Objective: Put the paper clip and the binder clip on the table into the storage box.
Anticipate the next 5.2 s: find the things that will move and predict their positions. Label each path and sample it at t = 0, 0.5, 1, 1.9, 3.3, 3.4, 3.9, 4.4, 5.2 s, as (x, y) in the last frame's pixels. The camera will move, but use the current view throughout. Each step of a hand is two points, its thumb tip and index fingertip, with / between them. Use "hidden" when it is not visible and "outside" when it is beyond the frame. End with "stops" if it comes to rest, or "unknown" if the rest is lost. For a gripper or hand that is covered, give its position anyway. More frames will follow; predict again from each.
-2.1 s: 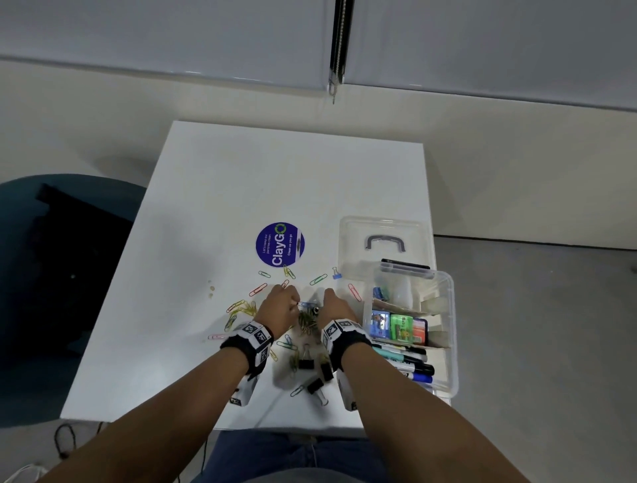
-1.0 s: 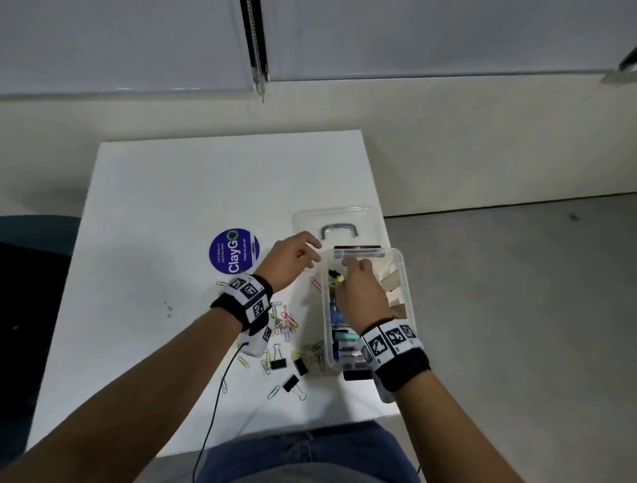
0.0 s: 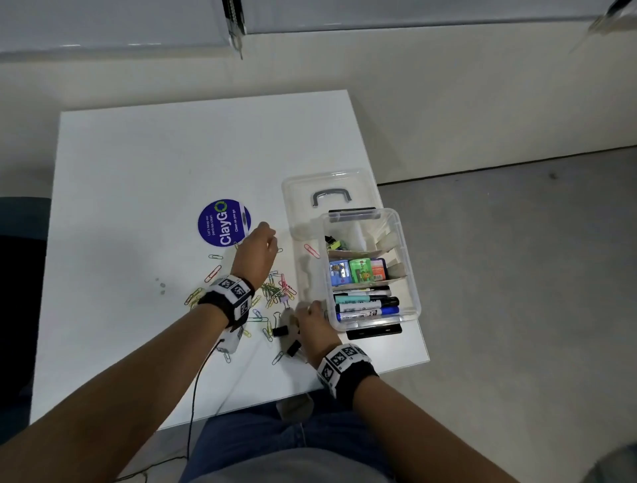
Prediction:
black binder clip: (280, 331) (280, 331) (276, 320) (340, 240) hidden hidden hidden hidden hidden
left hand: (272, 241)/(271, 243) (274, 314)/(271, 320) (277, 322)/(279, 311) (331, 237)/(341, 218) (280, 296)/(280, 296) (293, 273)/(289, 269) (324, 245)/(323, 230) (215, 285)/(203, 254) (199, 349)/(174, 322)
right hand: (308, 330)/(300, 312) (304, 346)/(297, 318) (284, 345)/(289, 324) (357, 237)/(343, 220) (281, 305)/(285, 297) (304, 271)/(309, 267) (341, 234)/(338, 219) (278, 278)/(292, 249) (299, 318)/(300, 293)

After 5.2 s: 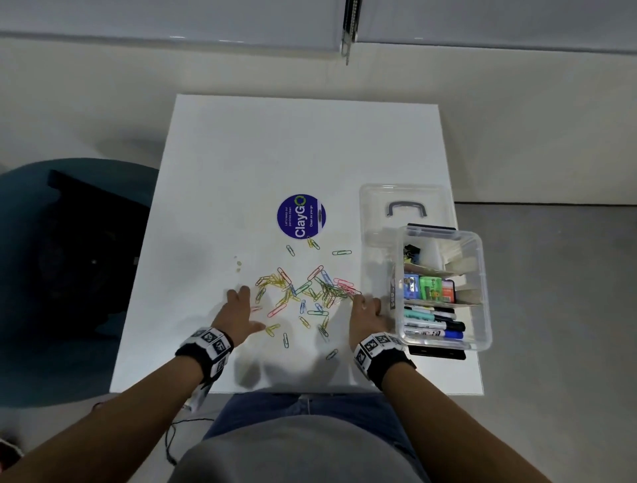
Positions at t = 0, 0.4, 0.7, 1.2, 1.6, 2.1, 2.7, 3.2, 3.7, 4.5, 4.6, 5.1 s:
bunch of colored paper clips: (314, 290) (312, 287) (310, 295) (320, 306) (419, 241) (460, 250) (448, 261) hidden hidden hidden hidden hidden
left hand: (264, 328)/(246, 298) (288, 307)/(271, 267) (300, 310)/(298, 287) (296, 283)/(296, 283) (399, 241)/(398, 237) (449, 249)/(459, 244) (312, 251)/(310, 229) (272, 278)/(260, 253) (297, 328)/(297, 282) (299, 307)/(305, 281) (298, 305)/(302, 288) (297, 283)/(297, 277)
right hand: (360, 321)/(363, 297) (335, 297)/(344, 265) (332, 320)/(327, 290) (340, 278)/(342, 279) (435, 247)/(436, 246) (468, 251)/(469, 244) (342, 274)/(339, 255) (331, 299)/(330, 272) (318, 284)/(308, 257) (330, 303)/(324, 282) (333, 303)/(326, 288) (342, 280)/(343, 281)

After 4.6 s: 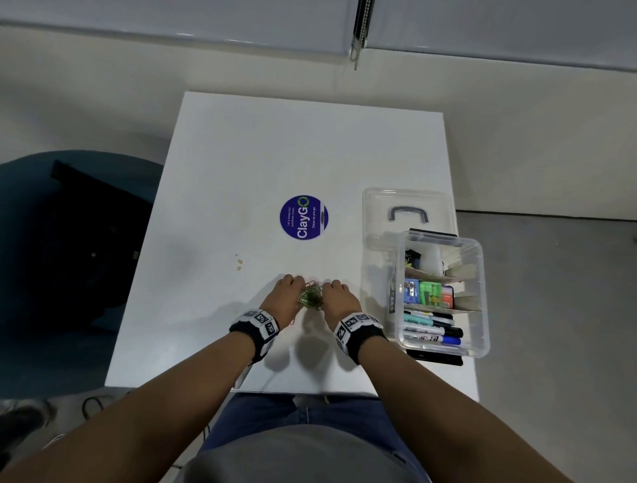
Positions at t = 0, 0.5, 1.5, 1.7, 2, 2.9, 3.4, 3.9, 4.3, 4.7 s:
bunch of green and mixed paper clips: (312, 296) (318, 297) (318, 297) (318, 297) (318, 297) (313, 298) (395, 253) (463, 255) (455, 261) (447, 267)
left hand: (298, 305)/(302, 288) (298, 283)/(299, 277) (447, 244)/(458, 236) (390, 235)/(398, 229) (304, 285)/(299, 265) (307, 300)/(302, 294) (373, 262)/(369, 260) (458, 253)/(458, 251) (398, 231)/(405, 231) (297, 301)/(289, 287)
right hand: (333, 305)/(327, 289) (344, 282)/(344, 283) (475, 254)/(466, 245) (411, 255)/(403, 245) (349, 307)/(342, 287) (328, 299)/(326, 288) (400, 262)/(400, 259) (480, 254)/(477, 251) (428, 251)/(417, 244) (334, 311)/(342, 294)

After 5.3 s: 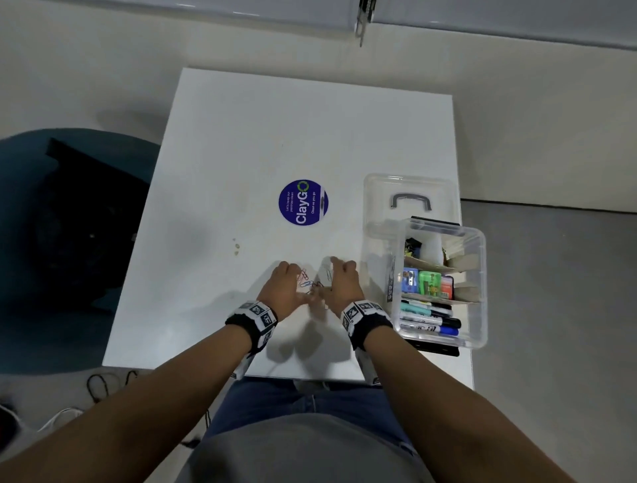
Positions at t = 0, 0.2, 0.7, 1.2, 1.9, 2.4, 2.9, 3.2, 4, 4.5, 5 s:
few red and yellow paper clips: (310, 286) (307, 291) (314, 288) (319, 299) (319, 299) (319, 299) (319, 299) (313, 301) (321, 304) (337, 284) (454, 258)
left hand: (312, 296)/(299, 274) (311, 303)/(307, 277) (302, 289)/(302, 285) (337, 270)/(337, 269) (426, 229)/(433, 225) (301, 295)/(295, 283) (304, 273)/(305, 267) (310, 278)/(312, 273) (304, 275)/(304, 275) (294, 285)/(301, 281) (456, 240)/(455, 239)
right hand: (320, 289)/(332, 261) (323, 301)/(326, 270) (333, 297)/(330, 284) (387, 258)/(387, 259) (461, 248)/(454, 242) (331, 304)/(343, 293) (338, 288)/(343, 286) (317, 302)/(321, 303) (329, 303)/(329, 302) (343, 288)/(344, 290) (473, 249)/(469, 253)

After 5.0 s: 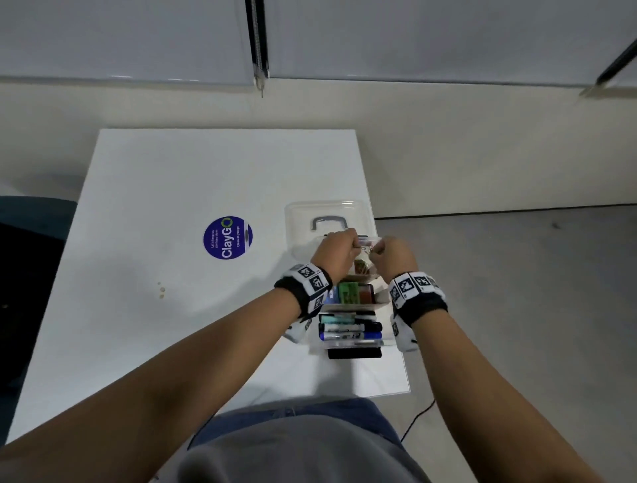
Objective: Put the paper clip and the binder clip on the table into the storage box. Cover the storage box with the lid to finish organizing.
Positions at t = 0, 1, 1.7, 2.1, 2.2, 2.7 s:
clear plastic storage box: (353, 296) (251, 291) (261, 280) (253, 291) stops
clear lid with handle: (327, 225) (327, 225) (300, 206) (252, 235) (255, 257) (263, 276)
left hand: (356, 249)/(357, 248) (201, 253)/(205, 257) (207, 287)/(190, 288) (190, 218)/(194, 224) (195, 241)/(194, 240) (211, 269)/(193, 261)
right hand: (376, 255)/(374, 259) (348, 261)/(346, 249) (323, 202)/(327, 194) (261, 199)/(263, 189) (267, 219)/(271, 207) (301, 257)/(316, 243)

